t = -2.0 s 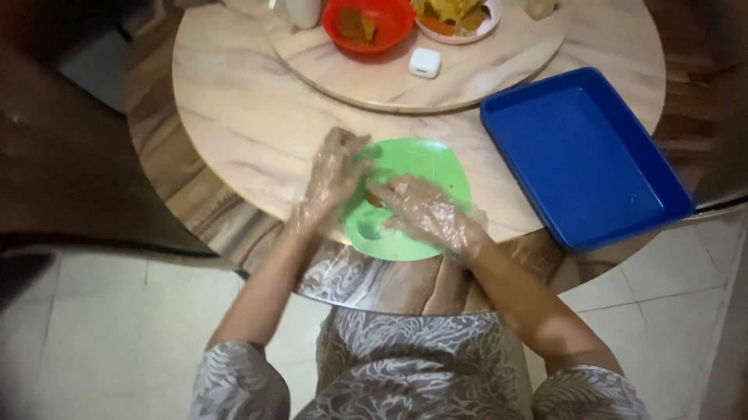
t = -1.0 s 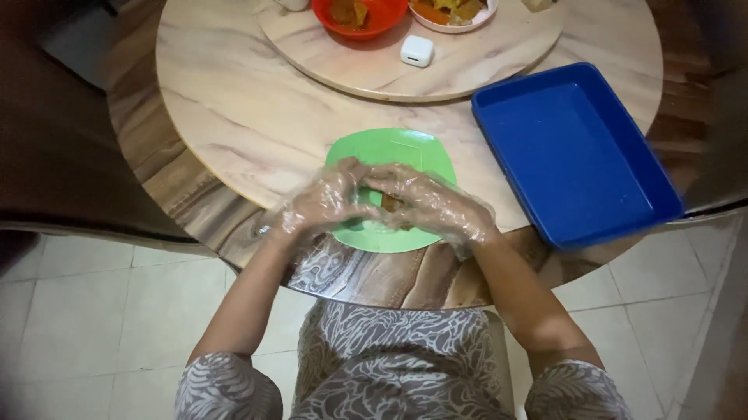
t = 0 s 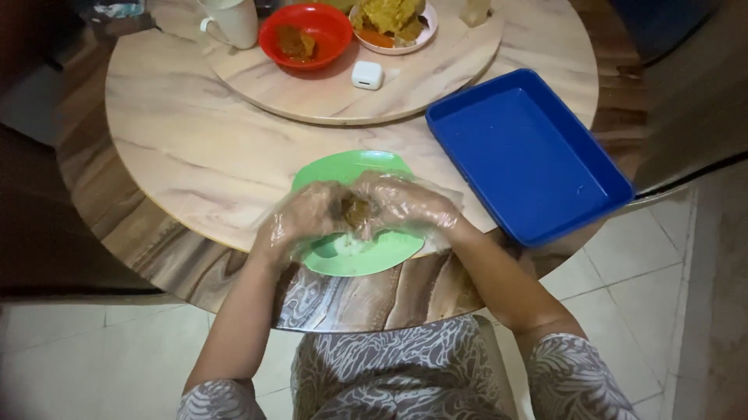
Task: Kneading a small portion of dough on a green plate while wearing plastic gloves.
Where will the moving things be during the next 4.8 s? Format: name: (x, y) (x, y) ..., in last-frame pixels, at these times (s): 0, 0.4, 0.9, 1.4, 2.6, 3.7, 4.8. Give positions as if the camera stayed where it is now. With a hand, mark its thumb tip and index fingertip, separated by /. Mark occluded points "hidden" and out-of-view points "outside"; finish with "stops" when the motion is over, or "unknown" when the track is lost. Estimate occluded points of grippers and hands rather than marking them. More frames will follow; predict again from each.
left hand: (353, 232)/(353, 210) (347, 237)/(346, 223) (363, 243)/(358, 208) (352, 234)/(352, 225) (343, 232)/(342, 220) (360, 238)/(350, 198) (358, 220)/(361, 210)
right hand: (359, 223)/(343, 199) (351, 233)/(350, 233) (354, 222)/(344, 209) (358, 228)/(355, 217) (372, 244)/(342, 210) (354, 219)/(342, 201) (356, 220)/(354, 215)

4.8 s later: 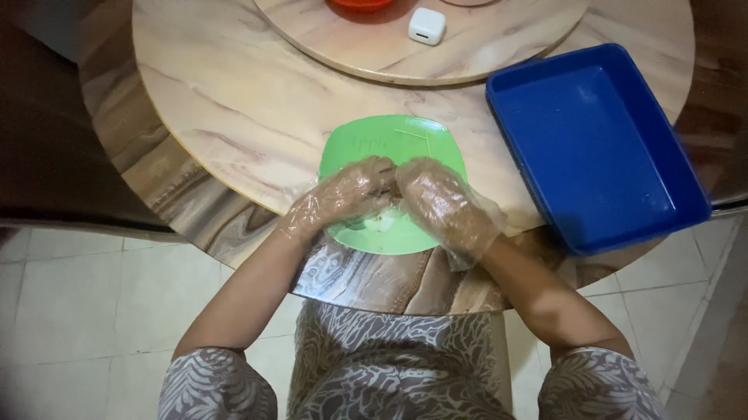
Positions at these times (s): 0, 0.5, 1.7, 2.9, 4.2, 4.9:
brown dough portion: (392, 187) (391, 185) (389, 179) (394, 168) (392, 160) (397, 170)
left hand: (394, 195)/(399, 184) (378, 201)/(391, 165) (375, 161)/(379, 165) (380, 177)/(388, 168) (389, 167)/(395, 152) (407, 206)/(397, 154)
right hand: (391, 193)/(390, 187) (397, 183)/(399, 176) (401, 164)/(395, 150) (399, 170)/(397, 160) (407, 169)/(404, 153) (387, 194)/(376, 142)

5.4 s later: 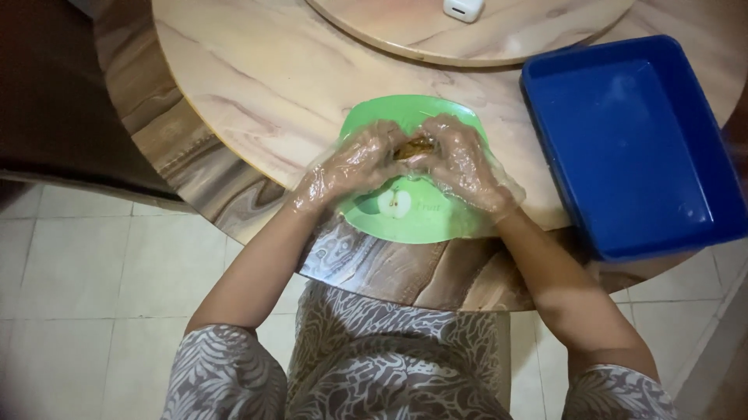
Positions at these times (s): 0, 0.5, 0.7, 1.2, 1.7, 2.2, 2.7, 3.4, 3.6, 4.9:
brown dough portion: (414, 148) (409, 152) (403, 153) (404, 153) (406, 169) (402, 156) stops
left hand: (414, 174)/(413, 148) (392, 174)/(406, 137) (395, 173)/(404, 141) (396, 167)/(400, 146) (401, 163)/(401, 158) (410, 180)/(411, 146) (403, 174)/(404, 148) (406, 177)/(407, 148) (404, 172)/(407, 150) (405, 169)/(407, 146)
right hand: (411, 154)/(414, 141) (414, 168)/(409, 122) (403, 174)/(400, 143) (417, 156)/(419, 153) (409, 149)/(414, 146) (414, 160)/(419, 149) (415, 174)/(417, 160) (429, 162)/(419, 150) (430, 155)/(424, 149) (408, 160)/(414, 158)

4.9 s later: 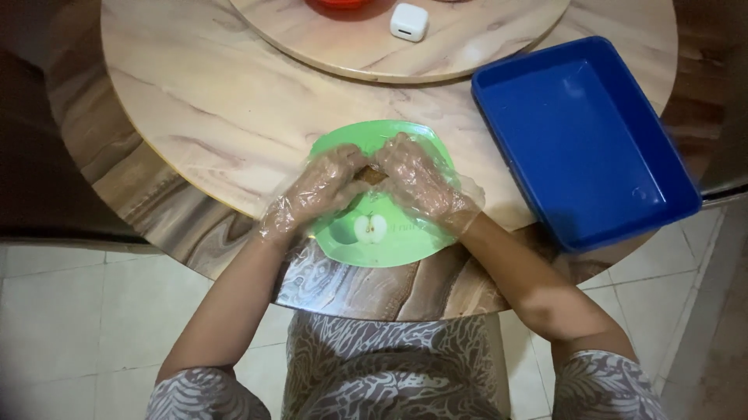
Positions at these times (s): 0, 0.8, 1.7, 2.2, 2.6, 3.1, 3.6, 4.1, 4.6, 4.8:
brown dough portion: (370, 175) (368, 187) (388, 186) (374, 182) (376, 177) (373, 185) (368, 186) (371, 189) (367, 191) (354, 186)
left hand: (372, 189)/(372, 166) (368, 199)/(376, 177) (374, 179)/(375, 165) (381, 195)/(384, 178) (390, 218)/(377, 185) (372, 209)/(379, 170) (371, 203)/(372, 172) (369, 201)/(371, 189) (374, 203)/(378, 187) (365, 209)/(369, 185)
right hand: (374, 180)/(381, 177) (388, 200)/(377, 179) (398, 229)/(364, 153) (367, 216)/(348, 157) (369, 198)/(361, 163) (380, 211)/(370, 164) (375, 222)/(377, 188) (367, 216)/(370, 190) (377, 205)/(367, 191) (375, 198)/(368, 191)

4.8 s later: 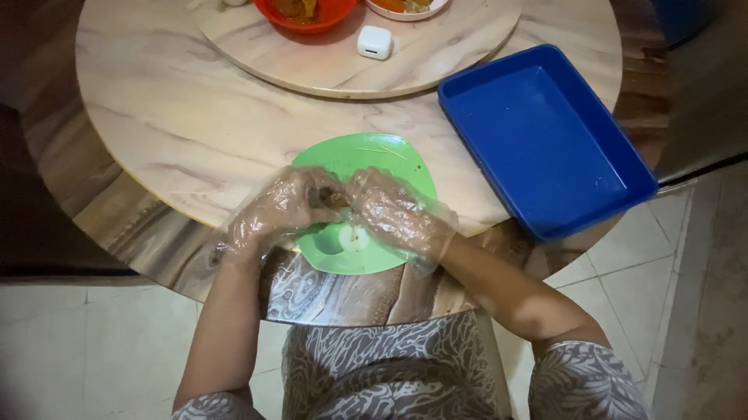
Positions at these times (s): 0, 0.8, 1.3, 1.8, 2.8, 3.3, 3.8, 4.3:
brown dough portion: (335, 198) (337, 199) (335, 195) (341, 202) (355, 194) stops
left hand: (347, 218)/(349, 196) (337, 223)/(347, 203) (337, 214)/(344, 187) (347, 218)/(349, 196) (351, 213)/(356, 174) (357, 199)/(354, 187) (353, 185)/(347, 184) (359, 213)/(355, 188)
right hand: (357, 208)/(350, 202) (349, 202)/(345, 192) (350, 182)/(359, 198) (343, 210)/(348, 203) (360, 204)/(347, 181) (359, 183)/(358, 185) (352, 213)/(345, 185) (371, 195)/(372, 200)

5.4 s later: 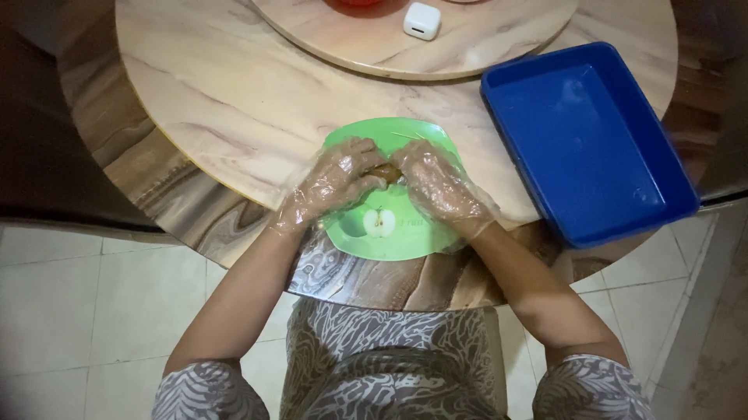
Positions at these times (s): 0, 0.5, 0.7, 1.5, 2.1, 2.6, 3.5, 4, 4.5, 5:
brown dough portion: (385, 174) (382, 174) (375, 175) (376, 168) (384, 191) (381, 179) (362, 186) (375, 175) (377, 174) (385, 188)
left hand: (391, 185)/(384, 170) (382, 163)/(372, 165) (369, 148)/(366, 153) (383, 176)/(381, 162) (395, 185)/(380, 177) (386, 200)/(388, 171) (377, 164)/(383, 163) (381, 195)/(381, 161) (371, 186)/(374, 169) (380, 187)/(376, 177)
right hand: (398, 175)/(391, 169) (389, 164)/(377, 145) (365, 182)/(359, 156) (384, 167)/(387, 169) (374, 218)/(357, 154) (381, 190)/(384, 170) (372, 193)/(374, 168) (390, 188)/(373, 161) (384, 183)/(382, 172) (388, 178)/(385, 172)

